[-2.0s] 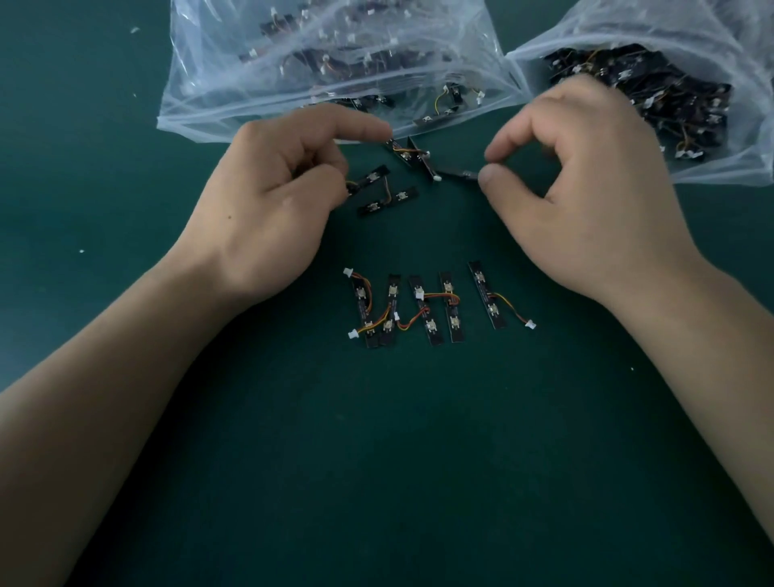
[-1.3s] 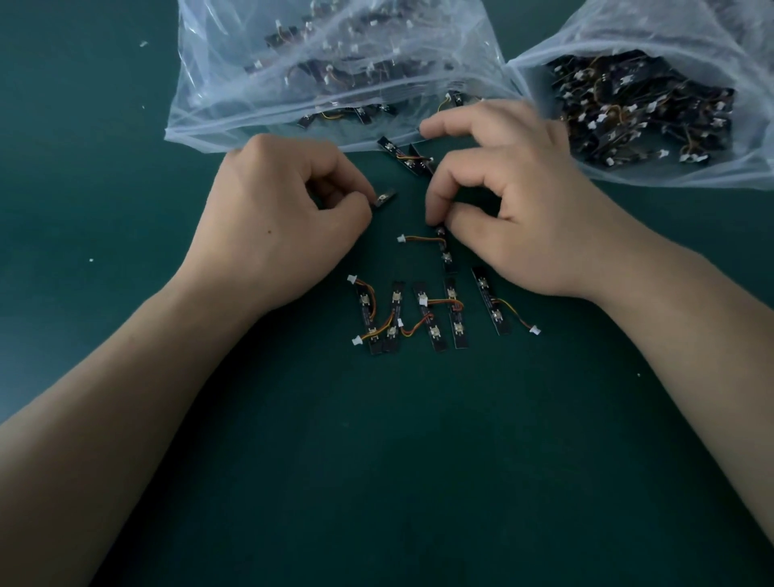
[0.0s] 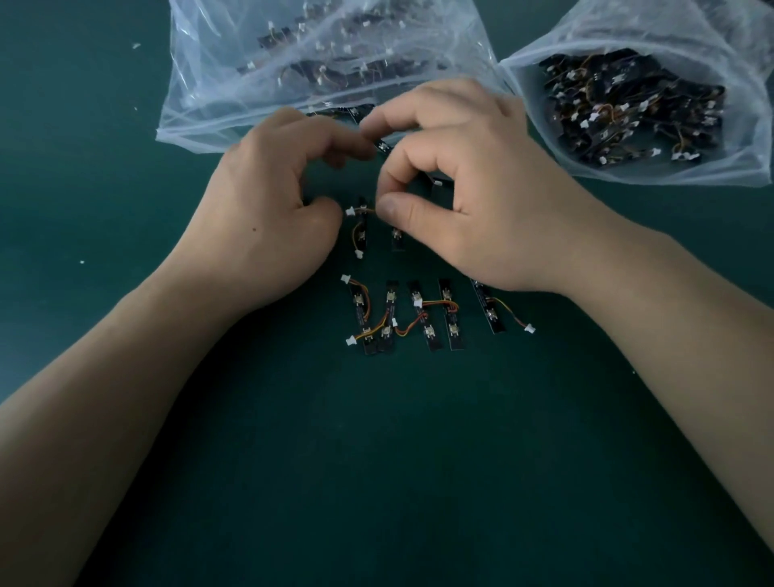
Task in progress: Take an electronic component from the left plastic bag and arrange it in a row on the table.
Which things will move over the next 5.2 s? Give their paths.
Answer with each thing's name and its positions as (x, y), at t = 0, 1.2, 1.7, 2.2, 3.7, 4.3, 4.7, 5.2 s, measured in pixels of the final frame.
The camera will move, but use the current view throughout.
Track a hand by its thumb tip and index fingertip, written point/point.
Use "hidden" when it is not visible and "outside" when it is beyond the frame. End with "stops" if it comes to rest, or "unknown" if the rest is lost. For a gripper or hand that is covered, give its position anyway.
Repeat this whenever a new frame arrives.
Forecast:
black circuit strip with orange wire: (362, 223) (352, 238) stops
black circuit strip with orange wire: (397, 230) (386, 246) (387, 247) (384, 240) stops
left hand: (324, 208)/(378, 164) (324, 222)/(377, 194) (337, 228)/(382, 203) (372, 286)/(399, 197) (365, 303)/(404, 168) (383, 297)/(405, 175) (366, 291)/(409, 177) (354, 290)/(407, 177)
right hand: (380, 203)/(390, 214) (379, 241)/(403, 237) (387, 241)/(394, 232) (452, 280)/(439, 259) (422, 351)/(432, 280) (411, 338)/(421, 285) (393, 339)/(437, 280) (410, 346)/(415, 271)

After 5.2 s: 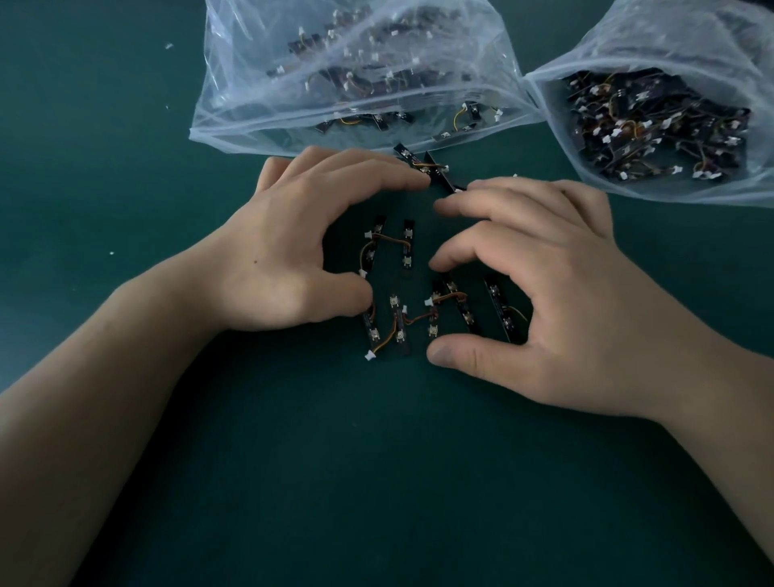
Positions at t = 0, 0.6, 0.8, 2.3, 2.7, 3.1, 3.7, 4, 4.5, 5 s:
black circuit strip with orange wire: (461, 303) (466, 301) (477, 306) (473, 315) stops
left hand: (374, 293)/(429, 184) (381, 296)/(429, 186) (376, 298)/(428, 186) (367, 292)/(432, 195) (349, 254)/(425, 173) (360, 252)/(426, 178) (342, 236)/(420, 176) (351, 236)/(412, 180) (359, 237)/(415, 190) (361, 223)/(412, 190)
right hand: (427, 350)/(433, 277) (440, 350)/(453, 281) (442, 351)/(467, 287) (406, 353)/(426, 276) (389, 363)/(398, 286) (387, 354)/(403, 286) (393, 351)/(408, 282) (430, 305)/(438, 238) (530, 216)/(504, 208) (508, 205)/(514, 158)

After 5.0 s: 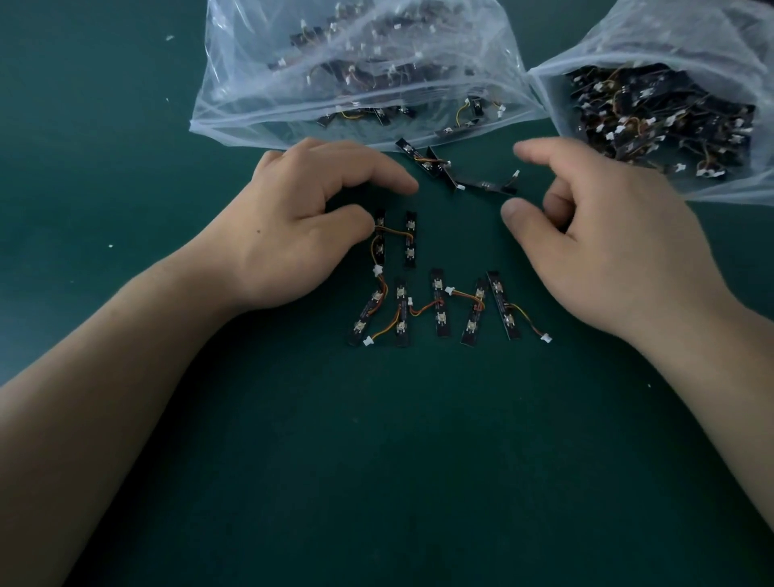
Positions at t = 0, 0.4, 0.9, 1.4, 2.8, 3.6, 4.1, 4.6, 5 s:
black circuit strip with orange wire: (487, 186) (508, 128) (450, 149) (447, 148) (441, 208) (445, 215) (438, 232) (433, 244) (433, 244)
left hand: (363, 217)/(414, 185) (377, 197)/(409, 168) (438, 189)/(431, 191) (431, 201)/(423, 209) (415, 185)/(421, 190) (411, 197)/(413, 205) (410, 219)/(409, 229) (409, 218)/(411, 229) (409, 211)/(417, 220)
right hand: (510, 202)/(517, 154) (526, 148)/(519, 176) (469, 175)/(463, 203) (464, 175)/(459, 205) (433, 255)/(437, 167) (472, 186)/(470, 150) (520, 145)/(494, 178) (514, 157)/(481, 167) (474, 183)/(454, 177)

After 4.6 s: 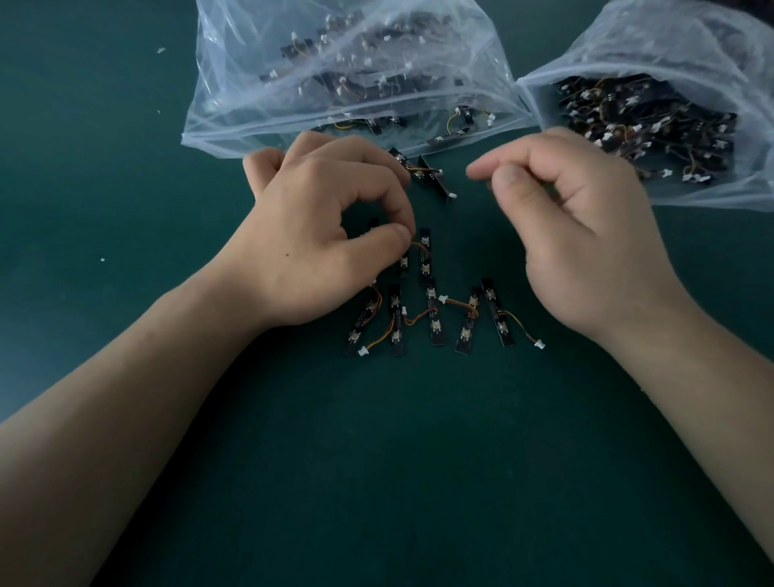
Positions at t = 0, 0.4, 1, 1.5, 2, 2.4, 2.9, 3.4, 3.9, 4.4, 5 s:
black circuit strip with orange wire: (433, 178) (440, 176) (493, 175) (451, 208) (452, 213) (453, 233) (447, 214) (452, 235) (452, 235) (453, 253) (452, 248)
left hand: (401, 227)/(404, 238) (401, 221)/(409, 229) (388, 193)/(411, 172) (429, 203)/(429, 203) (429, 213)/(431, 206) (437, 223)/(440, 204) (424, 202)/(427, 192) (407, 204)/(422, 180) (409, 202)/(423, 187) (407, 201)/(425, 188) (406, 196)/(420, 188)
right hand: (503, 166)/(472, 176) (465, 192)/(445, 186) (516, 163)/(529, 148) (468, 213)/(466, 194) (475, 205)/(471, 189) (466, 208)/(462, 180) (464, 211)/(460, 194) (463, 236)/(466, 238) (459, 253)/(455, 246) (463, 264)/(459, 270) (483, 272)/(492, 260)

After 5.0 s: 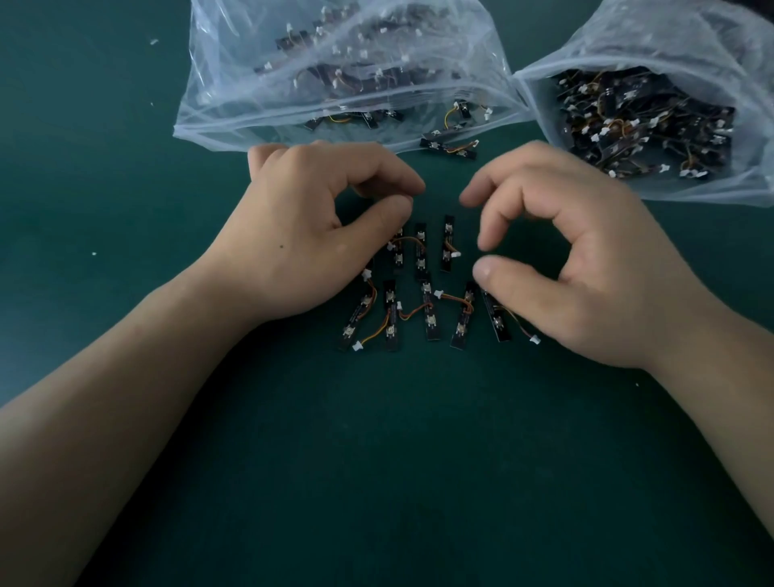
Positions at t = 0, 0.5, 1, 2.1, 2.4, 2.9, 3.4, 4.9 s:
black circuit strip with orange wire: (447, 148) (447, 148) (447, 148) (447, 148) (447, 148) (447, 148) (447, 148) (502, 238)
left hand: (401, 190)/(416, 182) (405, 192)/(420, 184) (405, 195)/(422, 187) (403, 197)/(421, 188) (405, 194)/(422, 188) (405, 195)/(422, 187) (408, 198)/(425, 189) (420, 189)/(461, 226)
right hand: (480, 267)/(488, 255) (447, 324)/(450, 305) (456, 304)/(456, 300) (491, 233)/(484, 236) (469, 318)/(453, 284) (455, 331)/(467, 312) (474, 203)/(461, 164) (501, 220)/(494, 205)

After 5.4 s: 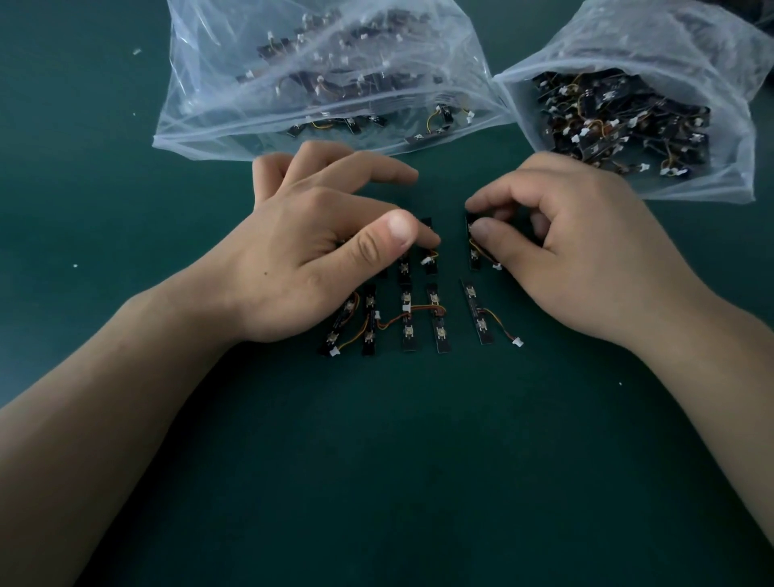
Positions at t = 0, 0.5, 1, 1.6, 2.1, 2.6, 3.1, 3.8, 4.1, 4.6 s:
black circuit strip with orange wire: (473, 241) (464, 245) (463, 249) stops
left hand: (406, 211)/(445, 241) (413, 213)/(447, 242) (426, 224)/(437, 224) (310, 157)/(337, 173) (297, 247)/(336, 190) (301, 283)/(333, 237) (305, 302)/(332, 242) (328, 303)/(348, 187) (277, 274)/(256, 260) (286, 283)/(288, 265)
right hand: (475, 224)/(463, 208) (464, 223)/(450, 212) (460, 224)/(445, 215) (488, 225)/(478, 222) (505, 248)/(492, 247) (519, 282)/(492, 244) (507, 311)/(475, 253) (503, 317)/(475, 250) stops

